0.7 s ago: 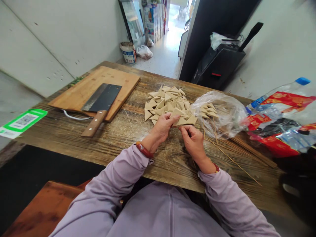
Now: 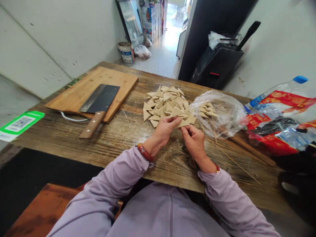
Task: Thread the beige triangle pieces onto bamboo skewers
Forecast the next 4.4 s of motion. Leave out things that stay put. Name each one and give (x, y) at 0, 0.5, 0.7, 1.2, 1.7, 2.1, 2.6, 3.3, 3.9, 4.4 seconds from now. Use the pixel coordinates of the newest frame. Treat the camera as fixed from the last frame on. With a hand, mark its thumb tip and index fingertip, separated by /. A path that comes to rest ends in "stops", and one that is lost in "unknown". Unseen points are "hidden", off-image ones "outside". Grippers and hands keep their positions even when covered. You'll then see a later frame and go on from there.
bamboo skewer with beige triangles: (184, 125) (181, 123) (178, 124) (178, 125) (178, 124) (180, 124) (179, 125) (193, 119) (190, 119) (187, 122)
beige triangle piece: (177, 117) (174, 114) (171, 112) (172, 113) (174, 114) (176, 115) (176, 116) (189, 109) (186, 110) (183, 112)
beige triangle piece: hidden hidden hidden hidden hidden hidden hidden hidden (164, 109) (171, 105)
left hand: (184, 120)/(181, 122) (180, 114)/(177, 116) (173, 107)/(171, 113) (174, 108)/(172, 114) (177, 111)/(173, 118) (168, 105)/(169, 108) (178, 114)/(173, 120) (162, 113)/(162, 113) (167, 114)/(166, 116) (169, 108)/(166, 107)
right hand: (182, 127)/(181, 133) (182, 129)/(180, 133) (180, 131)/(178, 134) (179, 131)/(176, 133) (180, 131)/(177, 134) (182, 130)/(179, 132) (180, 132)/(178, 135) (193, 125)/(190, 127) (190, 126)/(188, 128) (187, 128)/(184, 130)

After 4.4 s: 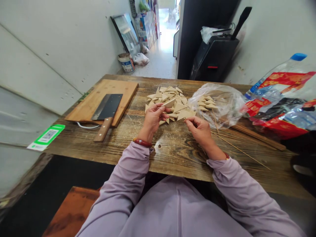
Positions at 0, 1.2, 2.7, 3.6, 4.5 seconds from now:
bamboo skewer with beige triangles: (185, 117) (178, 122) stops
beige triangle piece: (180, 108) (172, 114) stops
beige triangle piece: (168, 103) (163, 105) (162, 105) (165, 107) (165, 107)
right hand: (186, 122)/(184, 124) (182, 128)/(178, 128) stops

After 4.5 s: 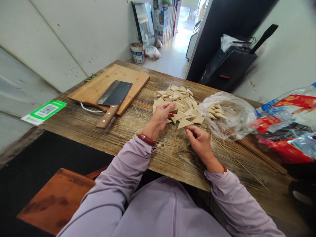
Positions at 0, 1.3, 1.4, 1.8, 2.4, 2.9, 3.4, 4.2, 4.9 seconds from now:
left hand: (178, 102)/(176, 107) (175, 101)/(174, 105) (175, 102)/(174, 106) (175, 102)/(172, 107) (172, 104)/(172, 106) (185, 108)/(182, 111) (186, 109)/(183, 110) (180, 104)/(180, 109) (179, 103)/(176, 108)

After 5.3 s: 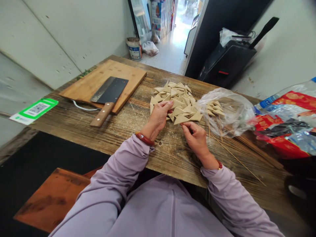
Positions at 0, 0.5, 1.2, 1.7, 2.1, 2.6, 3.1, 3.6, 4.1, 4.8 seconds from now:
bamboo skewer with beige triangles: (181, 120) (181, 121) (180, 121) (181, 121) (184, 118) (202, 113) (227, 121) (219, 110) (212, 110) (211, 113)
beige triangle piece: (178, 111) (178, 111) (176, 112) (177, 112) (181, 109) (201, 104) (225, 113) (219, 104) hidden hidden
beige triangle piece: (175, 103) (176, 103) (174, 104) (175, 104) (178, 102) (201, 96) (225, 107) (217, 100) hidden hidden
left hand: (176, 100)/(174, 105) (175, 101)/(175, 105) (174, 99)/(173, 104) (173, 99)/(173, 103) (168, 95)/(174, 101) (172, 96)/(176, 101) stops
right hand: (184, 126)/(180, 128) (184, 126)/(180, 127) (183, 127)/(179, 128) (183, 127)/(180, 128) (186, 124)/(182, 125) (202, 118)/(198, 119) (225, 123)/(222, 125) (217, 112)/(214, 116) (210, 113)/(208, 111) (217, 119)/(212, 116)

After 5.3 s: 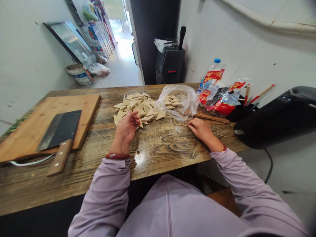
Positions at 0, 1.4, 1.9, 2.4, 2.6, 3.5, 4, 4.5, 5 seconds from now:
thin bamboo skewer: (195, 128) (165, 134) (165, 135) (160, 136) (161, 138) (161, 137) stops
beige triangle piece: hidden (135, 122) (137, 120) (139, 117) (140, 117) (141, 117) (143, 118) stops
left hand: (132, 111)/(137, 113) (140, 125)/(140, 123) (140, 121)/(137, 121) (141, 116)/(139, 116) (141, 116)/(139, 115) (142, 116)/(139, 116) (144, 117)/(142, 116) (146, 117)/(145, 117) (144, 115)/(145, 119)
right hand: (189, 126)/(188, 127) (155, 121)/(153, 122) (154, 123)/(152, 124) (154, 130)/(147, 126) (154, 130)/(146, 126) (153, 130)/(145, 125) (153, 129)/(146, 124) (153, 128)/(146, 124) (152, 128)/(148, 127)

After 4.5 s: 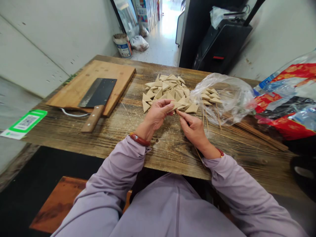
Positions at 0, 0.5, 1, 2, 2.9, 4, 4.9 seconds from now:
left hand: (178, 105)/(175, 104) (176, 101)/(175, 106) (176, 101)/(174, 108) (178, 103)/(177, 111) (178, 104)/(177, 111) (178, 104)/(175, 111) (181, 106)/(180, 112)
right hand: (180, 119)/(173, 112) (180, 119)/(175, 116) (180, 119)/(176, 120) (180, 118)/(177, 119) stops

